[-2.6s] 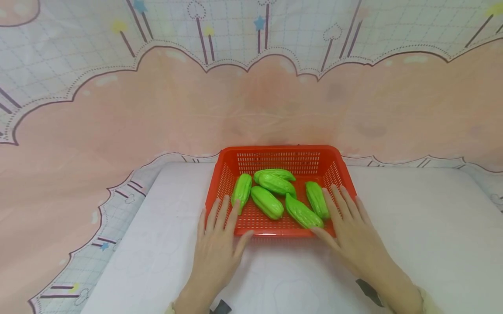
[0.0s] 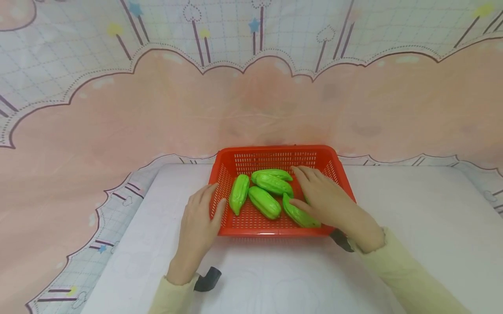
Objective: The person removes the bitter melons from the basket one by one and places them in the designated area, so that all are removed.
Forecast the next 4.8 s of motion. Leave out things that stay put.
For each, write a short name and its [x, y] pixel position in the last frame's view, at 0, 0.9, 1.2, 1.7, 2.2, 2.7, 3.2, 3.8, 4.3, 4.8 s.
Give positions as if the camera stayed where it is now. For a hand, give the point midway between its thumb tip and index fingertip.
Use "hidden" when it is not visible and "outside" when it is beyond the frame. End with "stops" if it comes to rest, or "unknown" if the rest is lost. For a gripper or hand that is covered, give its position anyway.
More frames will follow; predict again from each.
right hand: [285, 185] [272, 181] [269, 180] [268, 181] [268, 181] [269, 180] [266, 180] [267, 180] [267, 178] [270, 177]

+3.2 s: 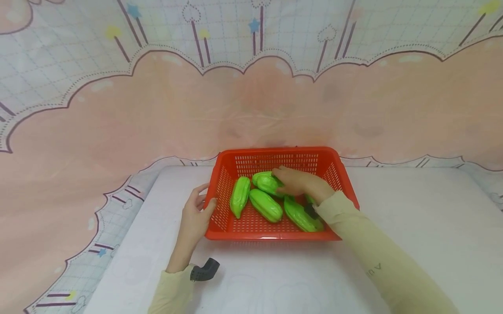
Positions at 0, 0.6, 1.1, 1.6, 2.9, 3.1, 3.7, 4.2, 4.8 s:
green bitter melon: [273, 186] [274, 186] [274, 184] [277, 182] [290, 180] [294, 178] [303, 176] [310, 174] [323, 168]
right hand: [267, 182] [268, 182] [268, 180] [271, 178] [287, 178] [291, 177] [299, 176] [307, 174] [320, 170]

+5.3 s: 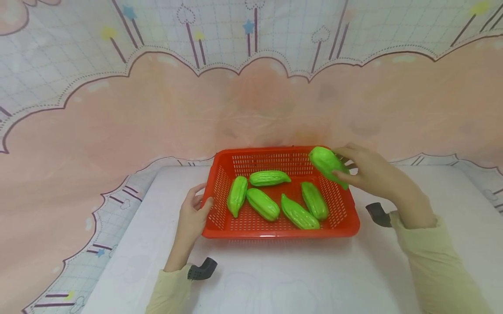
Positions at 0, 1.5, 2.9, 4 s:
green bitter melon: [329, 166] [352, 172] [363, 183] [362, 184]
right hand: [325, 167] [345, 172] [357, 179] [357, 177]

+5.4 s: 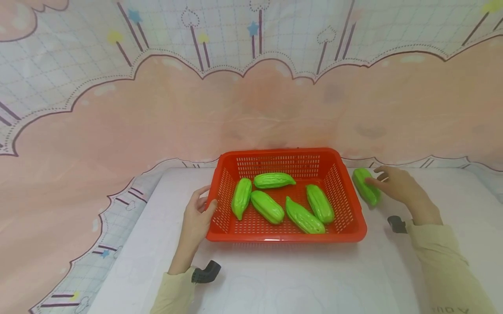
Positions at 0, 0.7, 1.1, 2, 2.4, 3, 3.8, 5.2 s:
right hand: [365, 176] [358, 174] [351, 172] [336, 166] [329, 168] [318, 169] [306, 176] [305, 191]

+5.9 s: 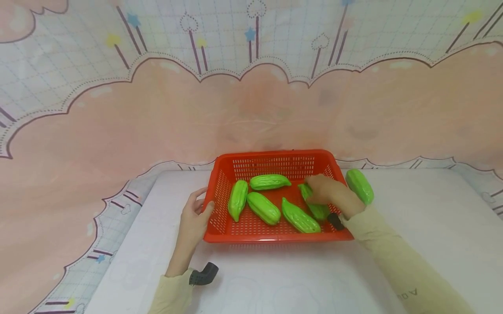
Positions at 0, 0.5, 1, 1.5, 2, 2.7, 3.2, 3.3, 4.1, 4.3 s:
green bitter melon: [314, 202] [316, 197] [320, 191] [324, 185] [331, 178] [345, 176] [356, 179] [358, 180] [373, 184] [375, 184]
right hand: [301, 193] [302, 186] [305, 181] [310, 176] [318, 169] [333, 166] [343, 168] [345, 168] [360, 173] [364, 173]

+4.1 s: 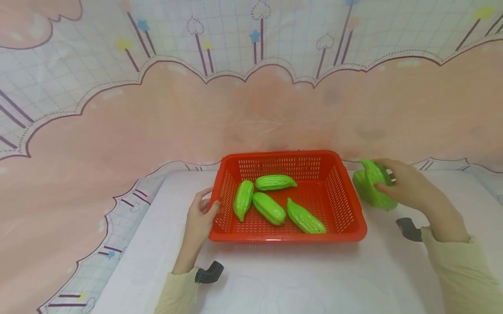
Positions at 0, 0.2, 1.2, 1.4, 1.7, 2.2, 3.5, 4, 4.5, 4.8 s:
green bitter melon: [380, 185] [382, 185] [391, 187] [391, 187] [390, 188] [387, 189] [388, 194] [388, 194] [388, 194] hidden
right hand: [367, 174] [371, 174] [382, 176] [381, 176] [381, 177] [378, 178] [370, 170] [356, 170] [346, 171] [340, 171]

